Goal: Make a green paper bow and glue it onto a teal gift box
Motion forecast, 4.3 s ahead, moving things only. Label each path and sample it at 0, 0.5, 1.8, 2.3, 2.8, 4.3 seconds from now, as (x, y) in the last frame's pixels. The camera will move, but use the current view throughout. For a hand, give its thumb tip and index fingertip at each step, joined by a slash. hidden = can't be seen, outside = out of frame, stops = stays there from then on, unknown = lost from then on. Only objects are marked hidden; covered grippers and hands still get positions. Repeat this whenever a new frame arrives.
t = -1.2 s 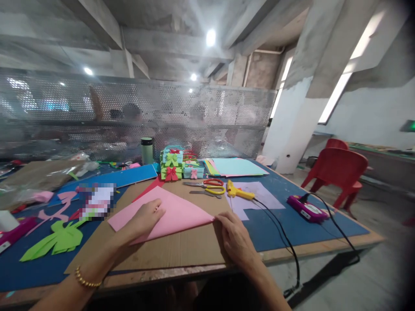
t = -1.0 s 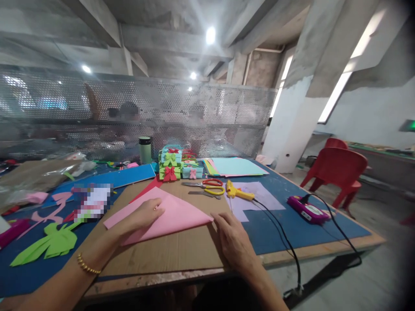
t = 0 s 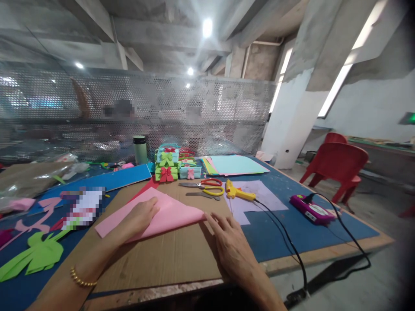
left hand: (157, 205)/(155, 212) (157, 203)/(155, 209) (160, 202)/(158, 205) (159, 202)/(158, 205) (159, 200)/(159, 204) (162, 200)/(163, 201)
right hand: (221, 234)/(205, 213) (215, 237)/(201, 220) (221, 237)/(208, 218) (219, 236)/(201, 221) stops

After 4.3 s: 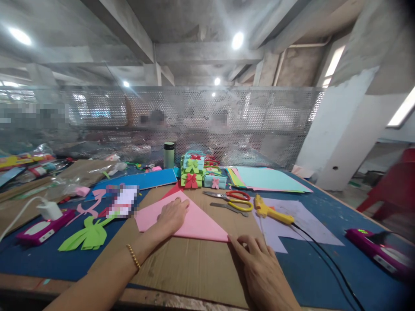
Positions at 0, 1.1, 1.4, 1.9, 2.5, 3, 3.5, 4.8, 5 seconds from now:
pink paper sheet: (183, 219) (181, 219) (185, 218) (187, 216) (187, 216) (187, 215) (182, 193) (198, 166) (207, 193)
left hand: (187, 208)/(187, 209) (199, 221)/(187, 212) (201, 222)/(189, 210) (199, 220)/(189, 204) (198, 221)/(189, 206) (199, 220)/(189, 205) (149, 195)/(156, 187) (159, 169)/(159, 170) (152, 192)/(155, 190)
right hand: (250, 260)/(228, 236) (249, 262)/(231, 242) (240, 231)/(225, 221) (188, 196)/(191, 192) (188, 200)/(191, 198) (188, 197)/(190, 196) (203, 183)/(212, 190) (231, 169)/(233, 174) (241, 196)/(234, 197)

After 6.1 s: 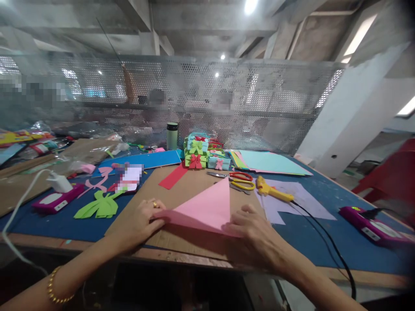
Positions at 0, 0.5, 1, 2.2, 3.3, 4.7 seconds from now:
left hand: (165, 216)/(168, 221) (171, 209)/(165, 216) (171, 206)/(165, 216) (173, 200)/(168, 210) (176, 200)/(166, 209) (191, 212)/(184, 210)
right hand: (229, 235)/(233, 243) (222, 215)/(235, 228) (222, 215)/(233, 227) (223, 215)/(228, 223) (224, 216)/(228, 223) (226, 218)/(235, 227)

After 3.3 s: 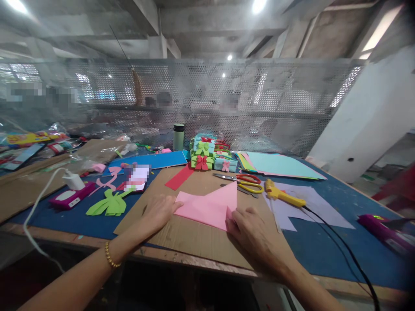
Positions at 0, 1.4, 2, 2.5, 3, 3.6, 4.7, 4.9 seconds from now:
left hand: (182, 202)/(172, 210) (197, 214)/(190, 212) (203, 218)/(192, 206) (203, 220)/(191, 207) (203, 219)/(194, 205) (188, 217)/(184, 217) (194, 223)/(196, 228) (192, 226)/(199, 226)
right hand: (231, 220)/(235, 227) (233, 222)/(242, 232) (220, 234)/(208, 226) (251, 245)/(245, 243) (222, 236)/(213, 235) (224, 234)/(211, 232) (215, 234)/(211, 234) (211, 232)/(210, 234)

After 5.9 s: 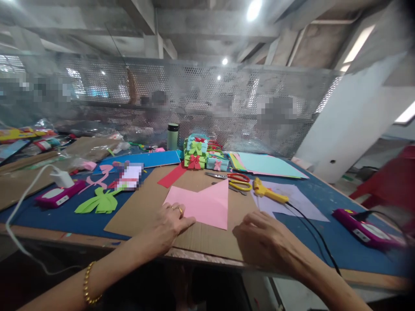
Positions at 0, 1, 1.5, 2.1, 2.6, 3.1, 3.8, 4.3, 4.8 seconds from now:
pink paper sheet: (202, 204) (201, 203) (191, 205) stops
thin metal knife blade: (237, 190) (237, 190) (227, 187) (233, 193) (223, 192) (225, 206) (225, 223) (220, 220) (220, 223)
left hand: (178, 224)/(195, 221) (194, 237)/(204, 217) (202, 242)/(202, 213) stops
right hand: (244, 237)/(240, 241) (213, 247)/(211, 239) (237, 196)/(238, 202) (242, 195)/(241, 197) (230, 196)/(229, 198) (231, 206)/(226, 208) (229, 222)/(223, 222) (221, 216)/(219, 216) (220, 220)/(222, 223)

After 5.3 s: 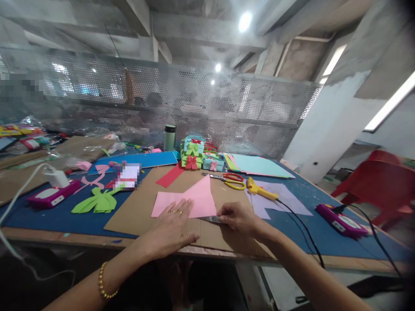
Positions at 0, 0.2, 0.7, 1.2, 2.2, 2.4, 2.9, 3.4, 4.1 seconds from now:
thin metal knife blade: (213, 219) (209, 218) (205, 220) (205, 220) (201, 218) (198, 216) (195, 216) (191, 216) (183, 216)
right hand: (218, 220)/(220, 221) (212, 218)/(215, 222) (211, 219)/(211, 222) (211, 219)/(209, 220) (207, 217)/(208, 220) (200, 216)/(204, 219) (196, 216)/(200, 220) (194, 215)/(198, 219) (185, 216)/(194, 220)

